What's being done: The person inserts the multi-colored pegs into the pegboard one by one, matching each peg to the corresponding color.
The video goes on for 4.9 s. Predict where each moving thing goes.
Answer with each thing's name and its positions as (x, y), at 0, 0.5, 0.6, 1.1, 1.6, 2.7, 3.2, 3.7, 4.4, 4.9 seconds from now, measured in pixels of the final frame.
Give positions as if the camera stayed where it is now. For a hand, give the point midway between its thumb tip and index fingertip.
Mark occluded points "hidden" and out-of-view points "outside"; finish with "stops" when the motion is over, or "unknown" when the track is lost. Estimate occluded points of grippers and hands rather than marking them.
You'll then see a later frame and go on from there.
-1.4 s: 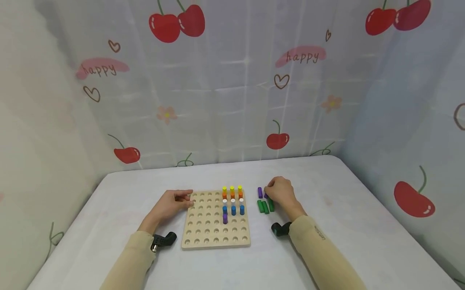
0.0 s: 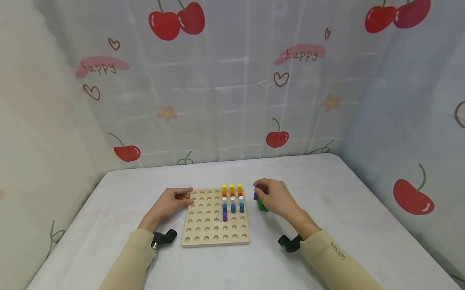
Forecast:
purple peg: (256, 195) (243, 206) (242, 208) (236, 215) stops
right hand: (256, 189) (245, 202) (242, 204) (235, 210) (233, 213) (252, 192) (266, 186) (262, 185) (259, 186) (262, 179)

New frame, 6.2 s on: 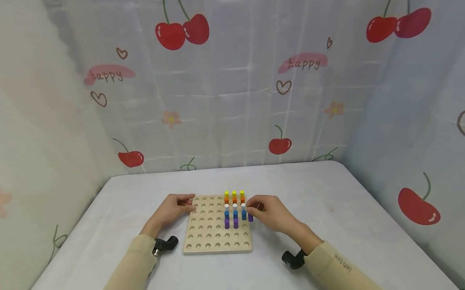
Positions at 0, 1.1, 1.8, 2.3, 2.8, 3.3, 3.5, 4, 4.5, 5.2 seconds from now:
green peg: (273, 211) (273, 211) (273, 211) (273, 211) (273, 211) (274, 207) (274, 206) (272, 201) (264, 200) (240, 214)
right hand: (248, 211) (244, 220) (247, 218) (270, 201) (274, 204) (274, 209) (274, 208) (271, 202) (263, 202) (240, 215)

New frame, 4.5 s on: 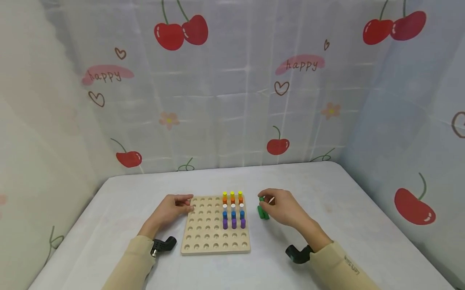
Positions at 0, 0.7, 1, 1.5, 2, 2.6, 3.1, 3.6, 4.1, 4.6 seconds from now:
green peg: (262, 200) (238, 215) (229, 225) (225, 232) stops
right hand: (261, 202) (238, 215) (229, 225) (225, 230) (227, 228) (257, 205) (265, 206) (264, 211) (266, 212) (271, 214)

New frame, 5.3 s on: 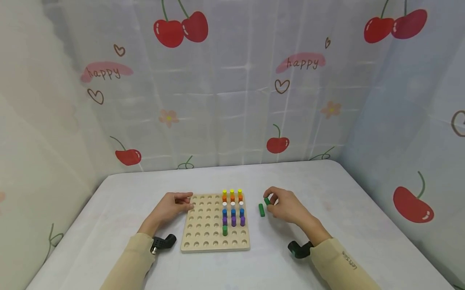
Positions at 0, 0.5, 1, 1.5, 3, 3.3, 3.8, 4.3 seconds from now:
green peg: (267, 202) (260, 202) (250, 209) (242, 218) (234, 230) stops
right hand: (268, 204) (260, 205) (251, 212) (242, 221) (235, 231) (236, 231) (244, 217) (259, 203)

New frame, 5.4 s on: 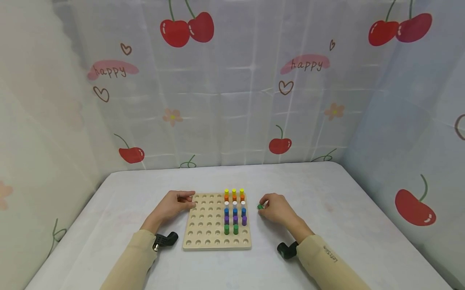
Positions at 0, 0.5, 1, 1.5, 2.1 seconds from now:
green peg: (261, 207) (261, 204) (260, 206) (254, 214) (246, 227)
right hand: (262, 210) (263, 206) (259, 209) (253, 218) (247, 229)

